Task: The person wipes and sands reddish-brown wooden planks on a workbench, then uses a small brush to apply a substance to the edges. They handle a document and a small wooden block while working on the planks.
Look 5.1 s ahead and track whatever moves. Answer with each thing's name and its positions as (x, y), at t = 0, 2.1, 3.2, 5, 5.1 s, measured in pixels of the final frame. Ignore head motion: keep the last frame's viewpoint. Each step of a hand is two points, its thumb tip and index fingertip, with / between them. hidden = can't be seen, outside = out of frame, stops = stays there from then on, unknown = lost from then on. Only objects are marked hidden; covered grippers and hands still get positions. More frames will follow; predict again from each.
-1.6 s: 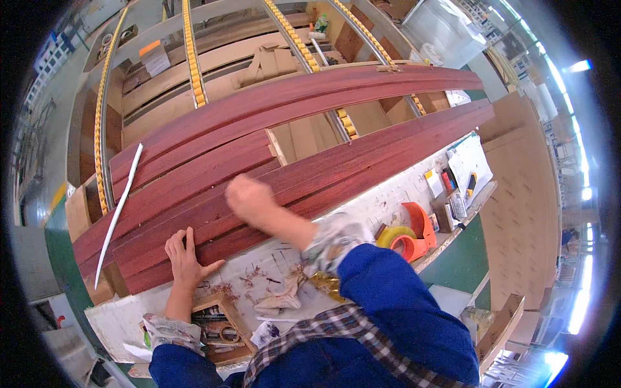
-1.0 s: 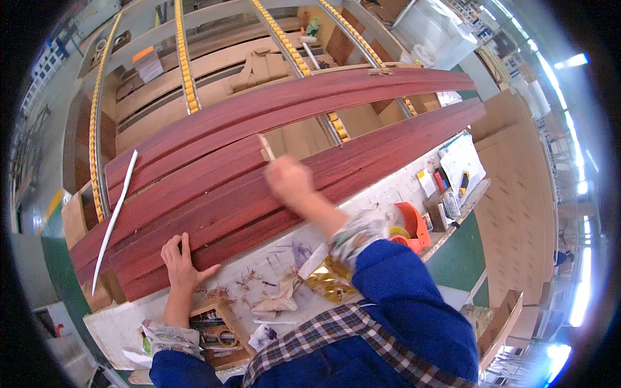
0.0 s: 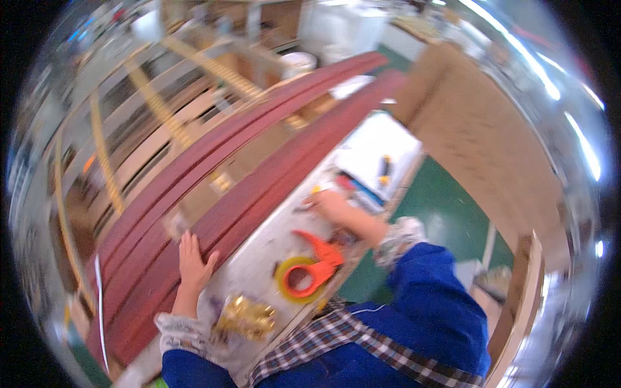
thin metal scraper blade: hidden (350, 231) (287, 133) (256, 164) (267, 158)
right hand: (311, 209)/(305, 203) (361, 240)/(360, 236) (299, 133)/(300, 130) (264, 171)/(265, 167) (272, 165)/(273, 161)

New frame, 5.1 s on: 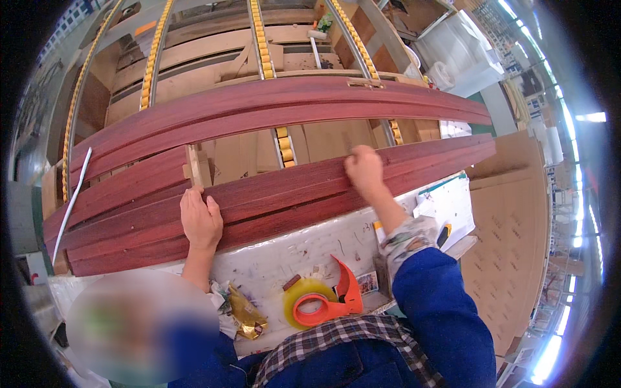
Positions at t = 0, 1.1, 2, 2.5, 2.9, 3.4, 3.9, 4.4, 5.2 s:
thin metal scraper blade: (347, 145) (388, 133) (440, 130) (424, 128) (409, 127) (387, 125) (447, 129) (456, 136) (465, 120)
left hand: (209, 198)/(202, 188) (200, 196)/(195, 183) (213, 193)/(200, 178) (324, 172)/(307, 159) (313, 175)/(300, 160) (308, 173)/(298, 157) (304, 171)/(293, 159) (445, 145)/(433, 132) (427, 145)/(416, 142)
right hand: (348, 157)/(350, 153) (376, 151)/(379, 149) (438, 139)/(439, 138) (377, 153)/(377, 150) (408, 144)/(407, 141) (394, 143)/(393, 141) (449, 138)/(451, 137) (457, 143)/(457, 142) (469, 128)/(468, 126)

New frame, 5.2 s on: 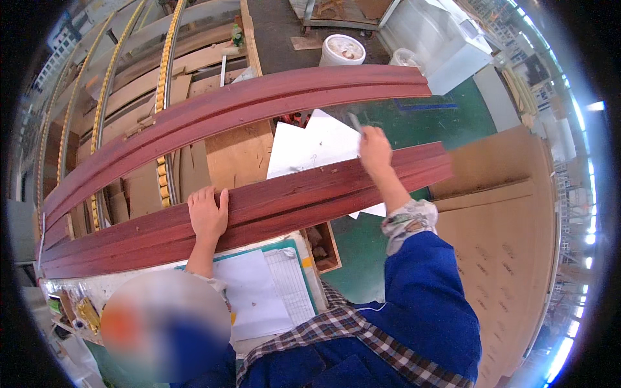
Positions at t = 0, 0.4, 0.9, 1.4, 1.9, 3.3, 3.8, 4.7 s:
thin metal scraper blade: (355, 123) (323, 152) (286, 158) hidden hidden (434, 136) hidden hidden
left hand: (225, 192)/(214, 188) (223, 191)/(215, 190) (219, 192)/(215, 192) (215, 190)/(211, 191) (205, 196)/(199, 192) (281, 192)/(270, 175) (276, 192)/(265, 176) (272, 192)/(261, 174)
right hand: (365, 136)/(364, 133) (328, 164)/(329, 160) (297, 172)/(301, 170) (282, 174)/(286, 172) (412, 144)/(413, 143) (434, 142)/(435, 142) (434, 146)/(434, 146) (421, 146)/(420, 145)

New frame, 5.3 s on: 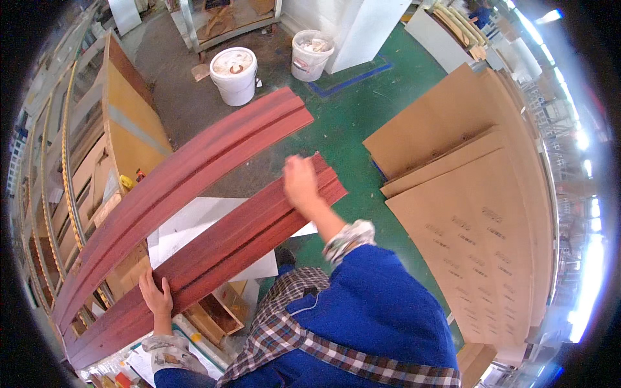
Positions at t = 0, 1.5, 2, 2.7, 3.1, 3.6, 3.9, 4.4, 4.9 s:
long reddish-brown grooved plank: (180, 281) (180, 281) (180, 281) (210, 259) (143, 300) (160, 294) (152, 303) (130, 311) (140, 298)
thin metal scraper blade: hidden (282, 162) (271, 171) (344, 169) (349, 157) (363, 149) hidden hidden hidden
large white sheet: (197, 223) (197, 223) (197, 223) (197, 223) (188, 225) (171, 241) (156, 255) (134, 275) (134, 275)
left hand: (163, 279)/(149, 268) (164, 279)/(152, 269) (163, 279)/(151, 269) (174, 253)/(156, 251) (172, 248)/(165, 247) (156, 264)/(146, 266) (134, 284)/(124, 282) (129, 288)/(127, 287) (225, 332)/(204, 329)
right hand: (286, 171)/(286, 167) (293, 170)/(296, 164) (283, 177)/(287, 170) (335, 171)/(329, 177) (341, 160)/(334, 164) (355, 152)/(350, 156) (353, 154)/(347, 161) (340, 154)/(329, 156) (313, 165)/(313, 162)

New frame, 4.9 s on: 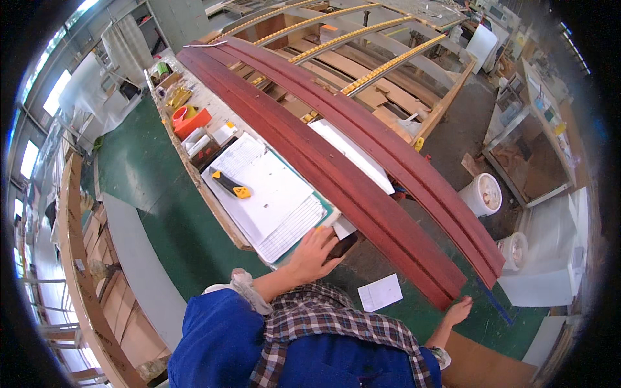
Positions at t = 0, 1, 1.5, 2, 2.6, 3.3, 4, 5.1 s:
printed paper document: (380, 293) (380, 293) (380, 293) (379, 288) (400, 329) (373, 344) (286, 250) (256, 186)
left hand: (337, 260)/(336, 239) (298, 312)/(294, 311) (323, 332)/(320, 311) (340, 320)/(354, 302) (330, 327)/(335, 311) (351, 351)/(351, 328) (255, 261)/(231, 238) (271, 276)/(257, 266)
right hand: (467, 296)/(464, 295) (350, 320)/(344, 319) (366, 334)/(363, 335) (365, 303)/(365, 310) (381, 336)/(384, 334) (392, 358)/(389, 350) (339, 270)/(345, 256) (325, 256)/(319, 254)

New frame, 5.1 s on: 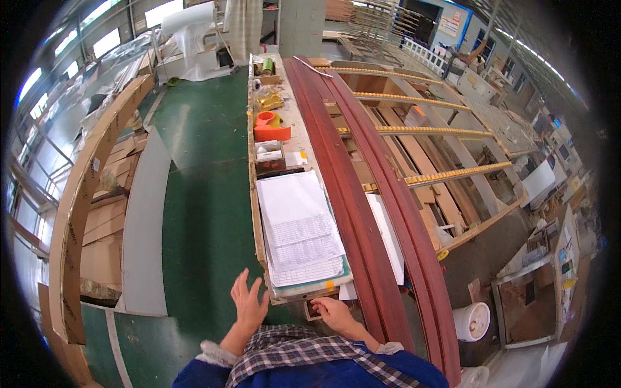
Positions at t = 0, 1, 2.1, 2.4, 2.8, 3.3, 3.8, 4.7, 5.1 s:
left hand: (264, 295)/(258, 281) (207, 327)/(207, 328) outside outside unknown
right hand: (317, 304)/(313, 300) (224, 327)/(227, 328) unknown

